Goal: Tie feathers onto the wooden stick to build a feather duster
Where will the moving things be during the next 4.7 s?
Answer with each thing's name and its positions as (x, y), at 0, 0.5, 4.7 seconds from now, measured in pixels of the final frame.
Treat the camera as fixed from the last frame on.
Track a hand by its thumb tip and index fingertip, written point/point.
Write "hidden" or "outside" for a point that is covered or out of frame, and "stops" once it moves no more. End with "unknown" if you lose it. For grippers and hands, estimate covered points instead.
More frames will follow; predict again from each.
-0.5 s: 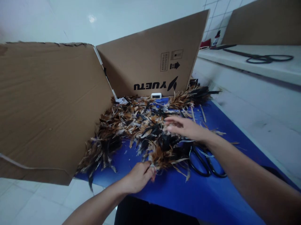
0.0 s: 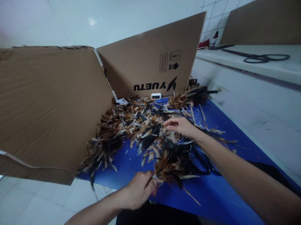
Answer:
wooden stick with tied feathers: (165, 171) (146, 146) (147, 130)
white binding string: (157, 178) (151, 160) hidden
left hand: (158, 179)/(157, 190) (140, 157)/(140, 168) (146, 134)/(146, 137)
right hand: (165, 129)/(163, 127) (173, 131)/(175, 139) (96, 116)/(98, 116)

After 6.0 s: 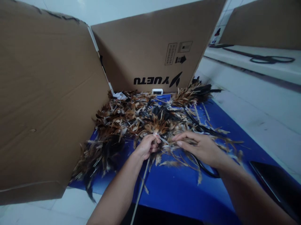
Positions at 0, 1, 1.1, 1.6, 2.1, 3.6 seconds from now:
white binding string: (164, 141) hidden hidden hidden (161, 147) (163, 150)
small brown feather: (172, 140) (158, 134) (157, 134) (156, 133) hidden hidden
right hand: (177, 142)/(174, 142) (162, 134)/(159, 134) (161, 134)/(158, 134) (159, 134)/(162, 128) (157, 135)/(161, 140) (155, 139)/(158, 139)

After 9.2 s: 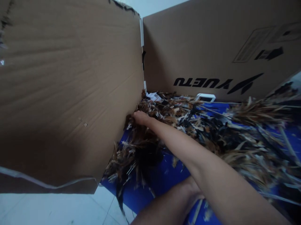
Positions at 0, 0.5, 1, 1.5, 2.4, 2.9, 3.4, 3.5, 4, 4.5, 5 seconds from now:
wooden stick with tied feathers: hidden (212, 161) (213, 149) (218, 150) (222, 151) (222, 151) (226, 155) (226, 155) (224, 157) (223, 161) (227, 164)
white binding string: hidden (231, 183) (236, 183) (238, 183) (242, 186) (242, 187) (244, 188) (244, 188) (247, 191) (249, 193) (257, 198)
clump of brown and white feathers: (134, 120) (147, 84) outside outside outside stops
small pale feather: hidden hidden hidden hidden hidden outside outside outside (223, 166) (222, 168) hidden
right hand: (134, 120)/(133, 119) (145, 85)/(144, 83) outside unknown

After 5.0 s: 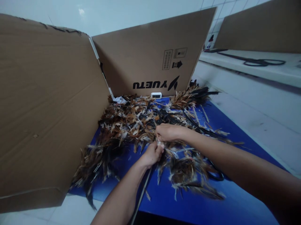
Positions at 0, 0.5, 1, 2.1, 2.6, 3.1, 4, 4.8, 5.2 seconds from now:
small pale feather: hidden hidden hidden hidden hidden hidden (191, 163) (161, 146) (161, 145)
right hand: (161, 139)/(161, 140) (161, 141)/(160, 141) (161, 138)/(160, 139) (162, 143)/(160, 147) (162, 142)/(160, 146) (163, 142)/(158, 142) (200, 168)/(205, 172) (165, 144)/(163, 146) (165, 143)/(160, 139)

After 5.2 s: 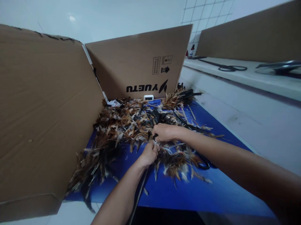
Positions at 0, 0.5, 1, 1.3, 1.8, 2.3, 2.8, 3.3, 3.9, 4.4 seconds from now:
wooden stick with tied feathers: (155, 137) (157, 138) (155, 130) (154, 129) (155, 130) (156, 130) (159, 130) (162, 131) stops
white binding string: (166, 150) (168, 150) (164, 146) (159, 143) (154, 141) (156, 141) (159, 140) (163, 140) stops
small pale feather: (155, 142) (154, 140) (153, 137) hidden hidden hidden hidden hidden hidden hidden
left hand: (161, 145)/(158, 148) (162, 144)/(159, 149) (157, 139)/(154, 144) (157, 138)/(154, 143) (158, 138)/(155, 144) (157, 141)/(158, 144) (158, 144)/(159, 145) (164, 145)/(161, 139) (161, 143)/(161, 138) (161, 144)/(158, 134)
right hand: (158, 140)/(154, 137) (160, 140)/(155, 137) (166, 129)/(166, 132) (161, 145)/(159, 143) (156, 140)/(158, 144) (159, 140)/(160, 147) (160, 140)/(164, 149) (164, 139)/(170, 149) (164, 139)/(165, 146) (164, 138)/(166, 146)

